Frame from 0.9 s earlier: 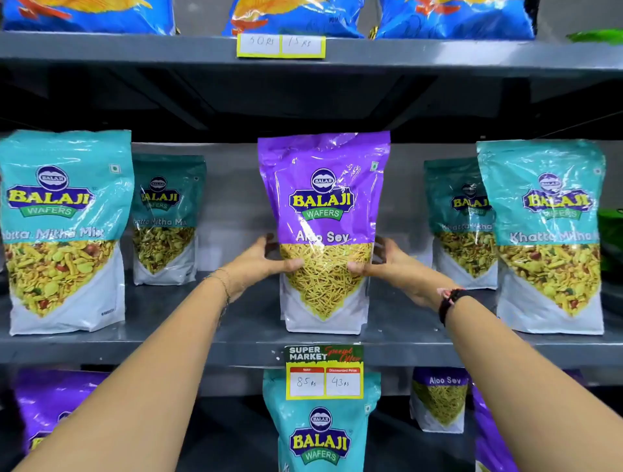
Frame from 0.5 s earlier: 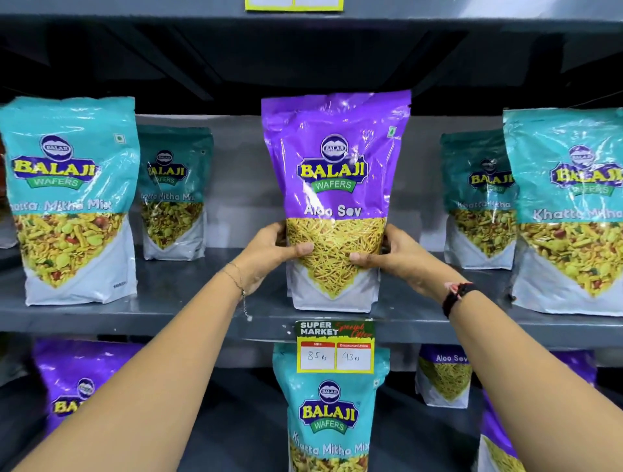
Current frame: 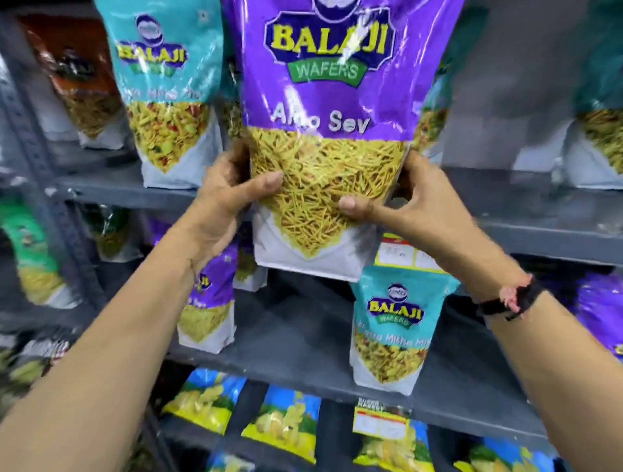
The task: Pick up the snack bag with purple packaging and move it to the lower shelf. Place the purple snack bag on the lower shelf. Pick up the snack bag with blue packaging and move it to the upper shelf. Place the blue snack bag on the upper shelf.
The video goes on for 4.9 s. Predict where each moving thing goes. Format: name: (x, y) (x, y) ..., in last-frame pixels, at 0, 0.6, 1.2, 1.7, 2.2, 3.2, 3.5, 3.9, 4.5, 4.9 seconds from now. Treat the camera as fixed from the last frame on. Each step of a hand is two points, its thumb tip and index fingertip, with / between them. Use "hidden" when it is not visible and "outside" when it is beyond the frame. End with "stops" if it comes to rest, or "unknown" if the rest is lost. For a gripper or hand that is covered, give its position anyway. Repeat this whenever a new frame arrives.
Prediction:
purple Balaji Aloo Sev snack bag: (329, 109) (286, 302) (293, 291) (301, 295) (301, 295) (301, 295) (301, 295) (301, 295) (301, 295) (295, 291)
teal Balaji Khatta Mitha Mix snack bag: (394, 323) (394, 323) (394, 323) (394, 323) (395, 321) (500, 107) (483, 11) (442, 89) (425, 189) (425, 189)
left hand: (289, 177)/(281, 144) (258, 366)/(253, 330) (277, 336)/(276, 311) (343, 337)/(334, 310) (374, 360)/(365, 324) (450, 193)/(424, 153) (432, 94)/(404, 74) (410, 134)/(388, 118) (273, 333)/(256, 307) (281, 342)/(275, 313)
right hand: (339, 200)/(353, 159) (287, 370)/(308, 326) (299, 343)/(316, 315) (386, 358)/(407, 339) (395, 371)/(409, 341) (541, 217)/(549, 166) (512, 98)/(518, 70) (464, 138)/(475, 125) (331, 343)/(346, 313) (305, 346)/(321, 319)

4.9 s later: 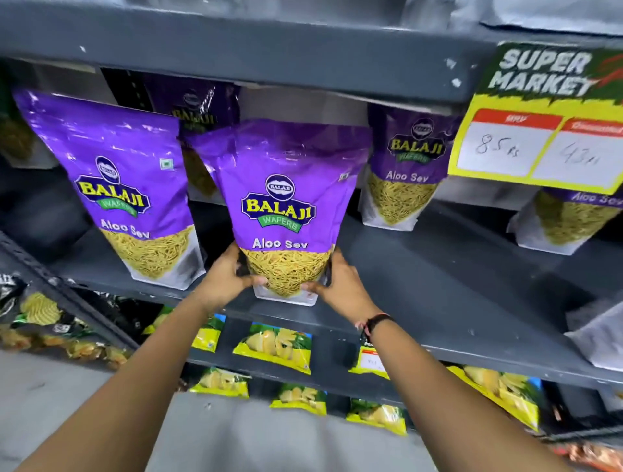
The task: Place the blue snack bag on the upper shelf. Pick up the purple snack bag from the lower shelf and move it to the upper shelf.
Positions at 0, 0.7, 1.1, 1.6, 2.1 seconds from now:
purple Balaji Aloo Sev snack bag: (282, 214) (419, 249) (418, 249) (510, 276) (510, 276)
teal Balaji Khatta Mitha Mix snack bag: (545, 10) (545, 10) (545, 10) (545, 10) outside
left hand: (267, 277)/(257, 240) (385, 309)/(369, 268) (390, 308)/(372, 266) (354, 202)/(345, 175) outside
right hand: (299, 283)/(319, 246) (419, 313)/(434, 273) (421, 315)/(436, 273) outside outside

